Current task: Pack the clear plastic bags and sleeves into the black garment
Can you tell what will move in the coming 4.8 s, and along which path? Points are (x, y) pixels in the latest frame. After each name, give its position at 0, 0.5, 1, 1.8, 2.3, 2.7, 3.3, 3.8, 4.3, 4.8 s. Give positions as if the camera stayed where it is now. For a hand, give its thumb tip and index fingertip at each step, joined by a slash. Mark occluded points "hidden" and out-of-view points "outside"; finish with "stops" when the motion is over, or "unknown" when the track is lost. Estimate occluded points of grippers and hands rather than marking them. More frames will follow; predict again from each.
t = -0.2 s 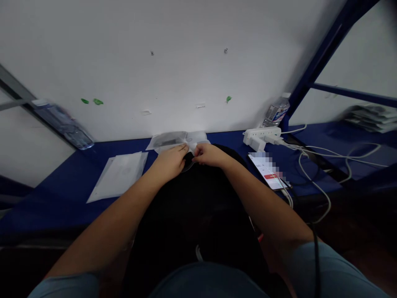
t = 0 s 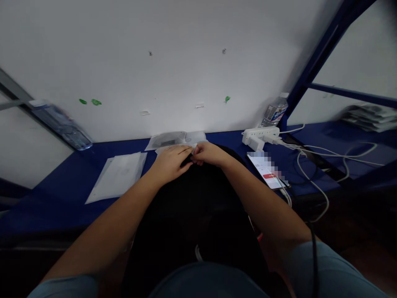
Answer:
small folded black garment: (187, 159) (187, 163) hidden hidden hidden (182, 153) hidden hidden hidden (186, 156)
left hand: (190, 162)/(195, 151) (186, 158)/(191, 157) (188, 160)/(190, 162) (186, 156)/(187, 158) (183, 154)/(186, 156) (185, 157)/(185, 144) (179, 150)/(181, 151) (189, 161)/(190, 154) (189, 157)/(189, 157) (181, 154)/(183, 156)
right hand: (191, 159)/(194, 157) (200, 162)/(192, 159) (195, 161)/(198, 162) (192, 155)/(197, 159) (192, 154)/(194, 156) (193, 151)/(197, 156) (189, 157)/(193, 162) (191, 156)/(191, 159) (192, 153)/(192, 159) (195, 152)/(200, 157)

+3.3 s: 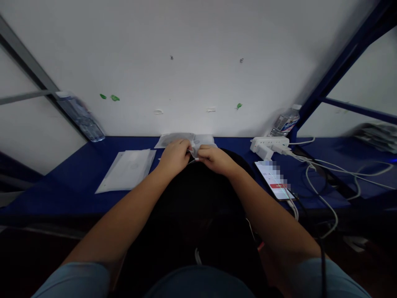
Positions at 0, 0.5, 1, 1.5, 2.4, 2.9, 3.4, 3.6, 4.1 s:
small folded black garment: hidden hidden hidden (195, 157) (188, 154) (191, 158) (187, 162) (186, 161) hidden
left hand: (188, 151)/(190, 151) (198, 162)/(199, 156) (198, 158)/(198, 158) (191, 154)/(192, 157) (192, 154)/(194, 146) (182, 154)/(183, 156) (183, 163)/(177, 159) (178, 158)/(175, 159) (198, 162)/(198, 158)
right hand: (198, 158)/(202, 163) (200, 158)/(199, 160) (202, 155)/(201, 161) (205, 154)/(209, 159) (203, 151)/(206, 157) (199, 155)/(204, 162) (201, 158)/(206, 163) (201, 158)/(207, 163) (199, 156)/(201, 161)

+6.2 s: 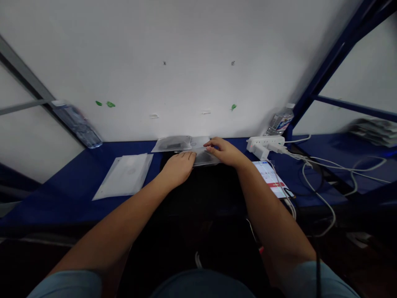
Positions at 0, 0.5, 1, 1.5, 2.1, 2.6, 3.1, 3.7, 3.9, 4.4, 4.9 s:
frosted clear plastic zip bag: (200, 156) (191, 154) (194, 136) (181, 136) (174, 135) stops
small folded black garment: (200, 158) (196, 148) (191, 137) (180, 137) (173, 135) stops
black garment: (198, 191) (198, 191) (198, 191) (198, 191) (198, 191) (198, 191) (198, 191) (198, 191) (191, 188) (192, 187) (183, 190)
left hand: (192, 167)/(197, 154) (189, 166)/(197, 157) (173, 145)/(183, 133) (166, 140)/(173, 133) (183, 159)/(186, 148) (187, 180)/(190, 166) (182, 218)/(193, 195) (181, 207)/(188, 207) (181, 197)/(183, 203) (172, 211)/(187, 192) (151, 200)/(160, 196)
right hand: (206, 150)/(205, 150) (197, 164)/(192, 155) (224, 128)/(215, 132) (216, 136)/(210, 143) (209, 144)/(208, 153) (205, 168)/(200, 160) (201, 214)/(193, 187) (200, 216)/(194, 187) (201, 226)/(192, 188) (207, 182)/(198, 180) (213, 192)/(203, 189)

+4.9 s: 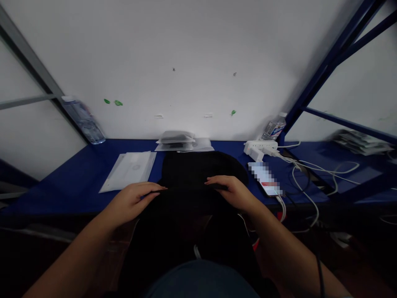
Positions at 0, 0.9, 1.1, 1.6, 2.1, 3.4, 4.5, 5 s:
black garment: (189, 184) (188, 167) (192, 169) (192, 169) (192, 169) (192, 169) (198, 168) (203, 167)
left hand: (159, 193)/(166, 190) (172, 157)/(174, 153) (178, 178)/(184, 167) (165, 177)/(183, 169) (180, 181)/(188, 173) (181, 170)/(187, 164) (180, 169)/(186, 164) (175, 167)/(186, 160)
right hand: (214, 187)/(205, 185) (204, 156)/(206, 154) (200, 167)/(196, 157) (211, 172)/(199, 168) (225, 180)/(212, 170) (206, 163)/(201, 154) (213, 171)/(217, 167) (224, 166)/(224, 168)

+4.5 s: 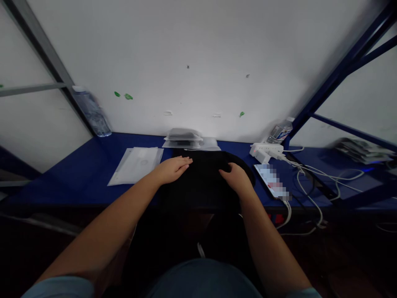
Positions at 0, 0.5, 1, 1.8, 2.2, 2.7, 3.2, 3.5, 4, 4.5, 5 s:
black garment: (206, 166) (211, 165) (210, 162) (196, 163) (202, 160) stops
frosted clear plastic zip bag: (208, 144) (208, 144) (208, 144) (208, 144) (208, 144) (208, 144) (212, 143) (211, 143) (213, 137) (218, 148) (216, 146)
left hand: (188, 166)/(193, 162) (184, 163)/(194, 157) (187, 172)/(191, 162) (188, 163)/(192, 153) (193, 175)/(196, 163) (190, 168)/(193, 160) (205, 148)/(206, 149) (202, 150)/(202, 151) (211, 140)/(207, 142) (214, 154)/(213, 155) (210, 151)/(207, 154)
right hand: (220, 170)/(224, 167) (232, 166)/(231, 168) (223, 161)/(227, 150) (196, 173)/(197, 161) (195, 173)/(197, 161) (199, 171)/(192, 163) stops

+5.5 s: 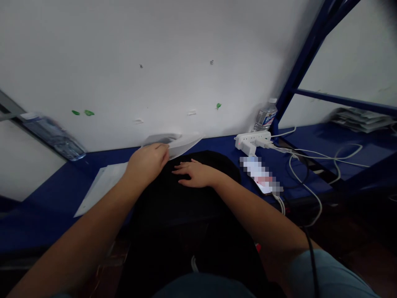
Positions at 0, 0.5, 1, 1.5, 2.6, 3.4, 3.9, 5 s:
black garment: (179, 169) (183, 169) (178, 172) (191, 165) (179, 167) (182, 167) (182, 165) (180, 171)
frosted clear plastic zip bag: (181, 146) (163, 158) (160, 158) (165, 165) (156, 170) stops
left hand: (166, 151)/(168, 151) (162, 172)/(161, 173) (157, 172)/(160, 164) (166, 174)/(165, 178) (171, 170)/(176, 162) (173, 173)/(176, 163) (176, 166)/(181, 159) (175, 161)/(182, 153)
right hand: (179, 184)/(170, 175) (186, 165)/(190, 159) (183, 172)/(184, 164) (205, 164)/(202, 151) (182, 168)/(183, 158) (188, 157)/(190, 155) (189, 166)/(185, 161) (186, 172)/(172, 170)

